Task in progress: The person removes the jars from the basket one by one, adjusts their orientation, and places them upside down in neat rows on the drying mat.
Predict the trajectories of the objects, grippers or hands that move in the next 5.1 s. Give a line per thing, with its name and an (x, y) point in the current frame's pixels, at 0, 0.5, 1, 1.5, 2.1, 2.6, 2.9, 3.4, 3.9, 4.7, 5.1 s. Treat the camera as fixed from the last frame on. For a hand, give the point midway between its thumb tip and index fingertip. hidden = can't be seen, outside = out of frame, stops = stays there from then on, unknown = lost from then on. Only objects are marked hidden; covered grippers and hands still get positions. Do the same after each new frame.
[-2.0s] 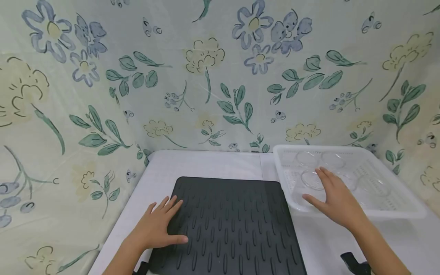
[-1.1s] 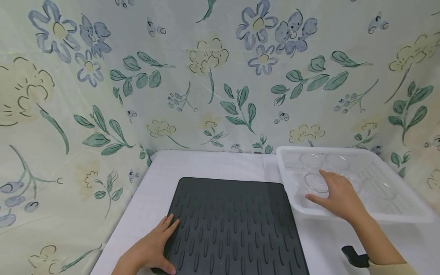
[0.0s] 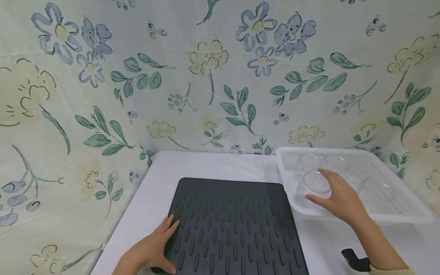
clear plastic jar: (311, 189) (312, 187) (315, 182) (312, 182) (300, 190) (290, 196) (285, 199) (273, 203) (266, 207) (255, 218) (252, 220)
right hand: (317, 184) (321, 180) (324, 176) (318, 177) (310, 185) (299, 192) (293, 195) (281, 199) (270, 202) (258, 213) (255, 215)

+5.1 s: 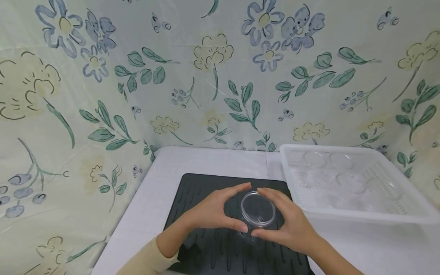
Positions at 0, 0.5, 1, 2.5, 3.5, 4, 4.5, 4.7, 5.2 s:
clear plastic jar: (255, 218) (251, 219) (248, 219) (244, 205) (258, 202) (260, 205) (258, 206) (258, 207) (253, 211)
left hand: (253, 205) (258, 207) (255, 209) (244, 190) (241, 200) (247, 212) (253, 217) (254, 219) (254, 224)
right hand: (258, 212) (255, 213) (258, 213) (251, 221) (281, 203) (285, 198) (278, 197) (275, 197) (265, 202)

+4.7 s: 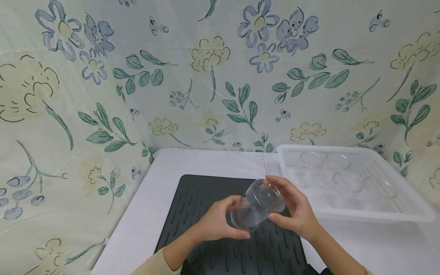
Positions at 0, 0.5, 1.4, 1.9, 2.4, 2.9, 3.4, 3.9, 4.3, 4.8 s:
clear plastic jar: (256, 205) (251, 210) (247, 205) (233, 188) (218, 178) (207, 175) (205, 176) stops
left hand: (252, 218) (252, 223) (192, 243) (186, 249) stops
right hand: (272, 196) (262, 201) (256, 195) (239, 177) (222, 165) (211, 162) (208, 165) (208, 165) (222, 166) (249, 175)

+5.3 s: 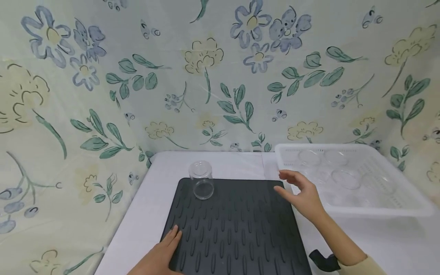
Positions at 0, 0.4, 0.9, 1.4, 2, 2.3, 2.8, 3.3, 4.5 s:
clear plastic jar: (340, 188) (340, 188) (340, 188) (340, 188) (340, 188) (340, 187) (339, 188) (340, 190) (334, 179)
right hand: (281, 181) (305, 184) (345, 183) (364, 180) (355, 178) (354, 180) (353, 180) (355, 182) (351, 169)

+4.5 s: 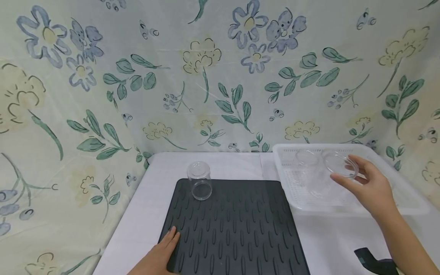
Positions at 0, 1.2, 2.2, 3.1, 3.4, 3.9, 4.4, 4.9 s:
clear plastic jar: (331, 176) (301, 185) (274, 213) (257, 222) (255, 224) (248, 220) (243, 208) (240, 207)
right hand: (347, 165) (313, 177) (282, 201) (263, 210) (260, 212) (263, 212) (251, 221) (243, 224)

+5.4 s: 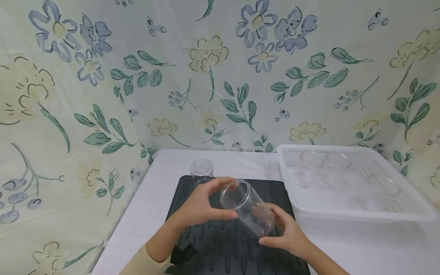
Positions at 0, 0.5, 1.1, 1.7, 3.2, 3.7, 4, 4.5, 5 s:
clear plastic jar: (248, 208) (255, 209) (258, 206) (259, 211) (242, 194) (235, 186) (233, 183) (229, 183) (228, 183)
left hand: (240, 196) (237, 206) (246, 219) (255, 228) (201, 233) (186, 245) (184, 248) unknown
right hand: (262, 221) (280, 213) (284, 199) (275, 199) (250, 183) (243, 176) (240, 174) (235, 174) (236, 173)

